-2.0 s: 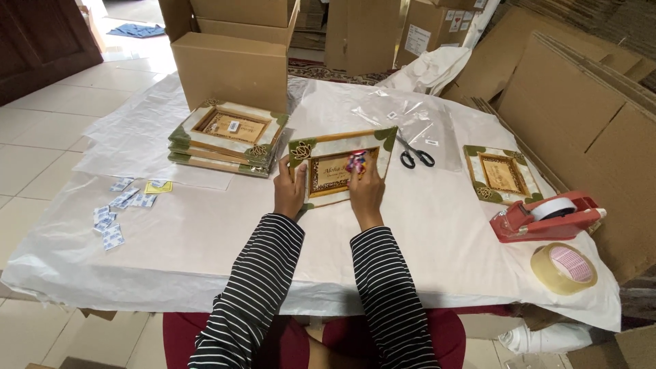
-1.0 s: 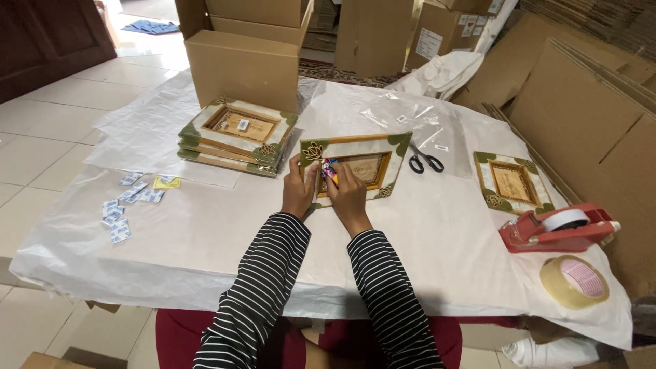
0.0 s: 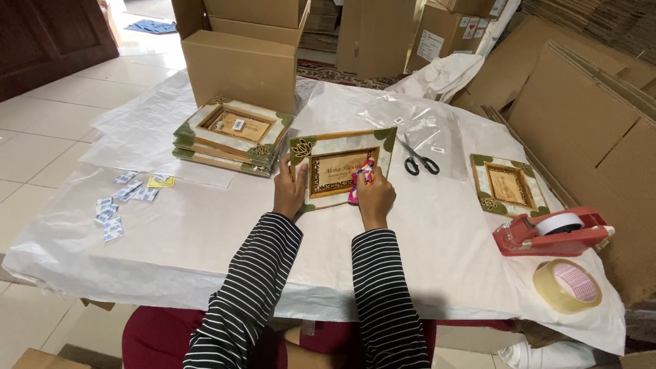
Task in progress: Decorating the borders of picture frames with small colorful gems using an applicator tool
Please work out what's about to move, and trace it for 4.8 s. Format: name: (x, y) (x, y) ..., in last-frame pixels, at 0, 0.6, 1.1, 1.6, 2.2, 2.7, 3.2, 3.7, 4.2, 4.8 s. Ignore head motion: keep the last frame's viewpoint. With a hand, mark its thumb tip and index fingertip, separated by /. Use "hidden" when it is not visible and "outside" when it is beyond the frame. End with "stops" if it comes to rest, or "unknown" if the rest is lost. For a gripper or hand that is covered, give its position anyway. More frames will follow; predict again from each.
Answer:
small multicolored cloth: (361, 178) (345, 187) (319, 194) (318, 189) (324, 180) (353, 172) (370, 170) (363, 184) (353, 187) (326, 198)
right hand: (366, 173)/(370, 178) (347, 180)/(351, 190) (310, 193)/(319, 196) (315, 182)/(317, 178) (323, 172)/(326, 168) (355, 164)/(358, 161) (375, 163)/(381, 164) (366, 178)/(371, 182) (355, 184)/(358, 180) (328, 193)/(328, 188)

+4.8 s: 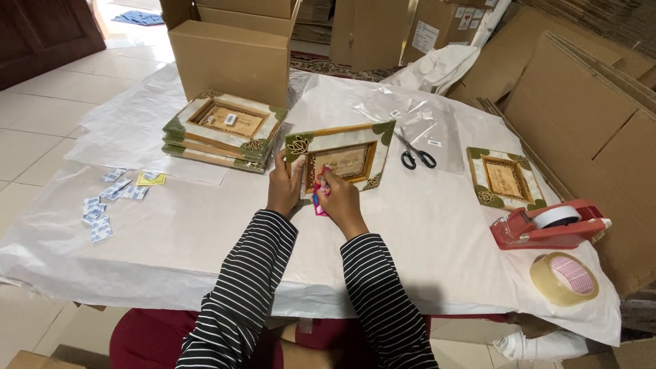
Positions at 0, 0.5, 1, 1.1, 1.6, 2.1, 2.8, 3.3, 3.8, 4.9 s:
small multicolored cloth: (321, 194) (356, 181) (370, 158) (370, 155) (347, 152) (385, 142) (361, 150) (389, 142) (398, 135) (400, 152)
left hand: (302, 161)/(292, 151) (301, 161)/(293, 152) (303, 165)/(295, 154) (304, 166)/(296, 155) (305, 168)/(297, 158) (309, 172)/(297, 160) (314, 174)/(302, 163) (314, 174)/(301, 161) (312, 171)/(300, 159) (306, 166)/(300, 157)
right hand: (322, 188)/(323, 183) (364, 176)/(365, 177) (378, 156)/(379, 154) (378, 155)/(379, 148) (310, 189)/(325, 153) (344, 163)/(368, 135) (319, 180)/(337, 148) (357, 156)/(366, 137) (402, 150)/(397, 133) (397, 160)/(398, 147)

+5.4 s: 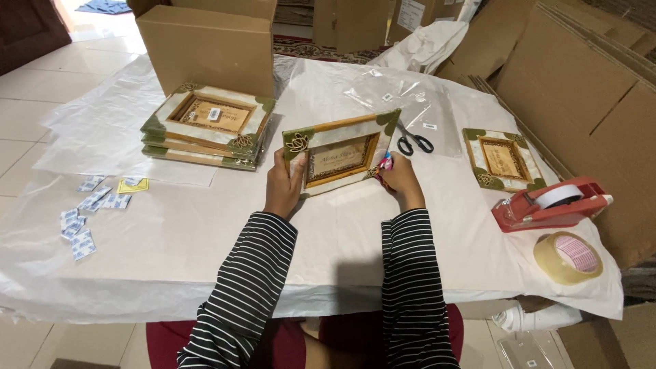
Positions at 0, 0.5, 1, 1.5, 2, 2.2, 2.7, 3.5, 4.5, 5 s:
small multicolored cloth: (384, 165) (386, 166) (390, 152) (373, 163) (326, 178) (317, 182) (357, 166) (373, 141) (324, 173) (325, 181)
left hand: (302, 160)/(293, 151) (303, 157)/(295, 150) (300, 154)/(294, 148) (305, 156)/(297, 146) (304, 158)/(295, 148) (305, 158)/(295, 147) (306, 160)/(295, 148) (309, 164)/(299, 151) (314, 162)/(303, 150) (321, 164)/(303, 149)
right hand: (380, 173)/(382, 166) (378, 171)/(380, 172) (388, 153)/(392, 146) (370, 167)/(370, 161) (327, 184)/(325, 176) (318, 188)/(313, 182) (360, 170)/(361, 168) (378, 144)/(375, 139) (318, 174)/(318, 172) (323, 187)/(323, 182)

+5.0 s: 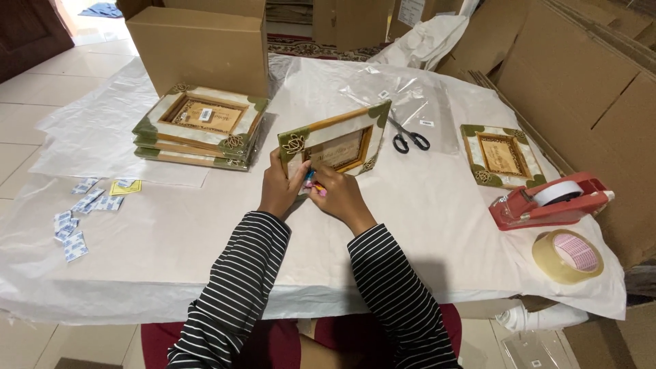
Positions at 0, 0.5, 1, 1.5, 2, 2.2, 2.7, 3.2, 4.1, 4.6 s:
small multicolored cloth: (313, 181) (355, 161) (362, 148) (337, 141) (322, 146) (320, 146) (312, 161) (310, 194) (357, 150) (356, 149)
left hand: (308, 164)/(289, 149) (309, 165)/(288, 150) (309, 168)/(289, 152) (307, 168)/(287, 151) (307, 167)/(286, 151) (307, 167)/(285, 150) (311, 172)/(287, 154) (307, 167)/(287, 153) (291, 156)/(283, 144) (300, 160)/(282, 145)
right hand: (310, 188)/(311, 183) (359, 168)/(361, 161) (368, 151)/(369, 143) (333, 150)/(337, 135) (313, 167)/(315, 151) (314, 166)/(318, 148) (307, 180)/(309, 170) (304, 191)/(306, 188) (357, 152)/(354, 149) (355, 146)/(362, 125)

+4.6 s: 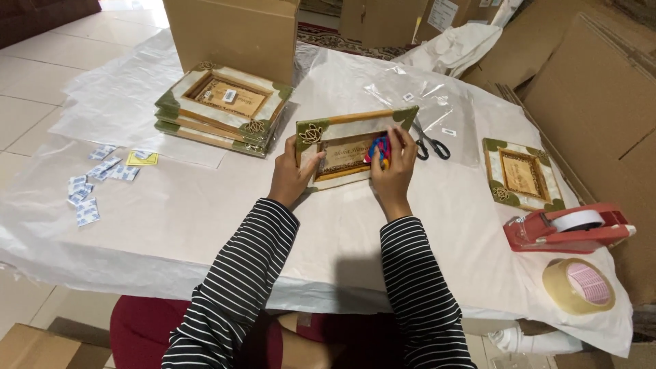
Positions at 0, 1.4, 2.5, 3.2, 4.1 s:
small multicolored cloth: (379, 151) (331, 156) (358, 169) (390, 145) (330, 183)
left hand: (321, 155)/(305, 137) (331, 166)/(307, 140) (329, 158)/(306, 137) stops
right hand: (378, 147)/(389, 127) (332, 171)/(330, 153) (355, 177)/(356, 170) (390, 152)/(395, 140) (320, 183)/(323, 174)

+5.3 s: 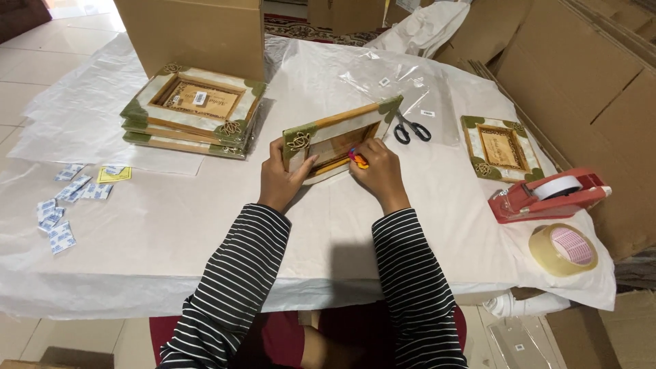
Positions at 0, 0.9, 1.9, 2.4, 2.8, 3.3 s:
small multicolored cloth: (358, 158) (358, 148) (304, 188) (327, 180) (344, 168) (365, 154)
left hand: (317, 158)/(291, 142) (301, 148)/(296, 143) stops
right hand: (351, 159)/(356, 157) (367, 143)/(368, 143) (301, 183)/(303, 181) (330, 175)/(331, 174) (348, 166)/(349, 163) (372, 148)/(375, 147)

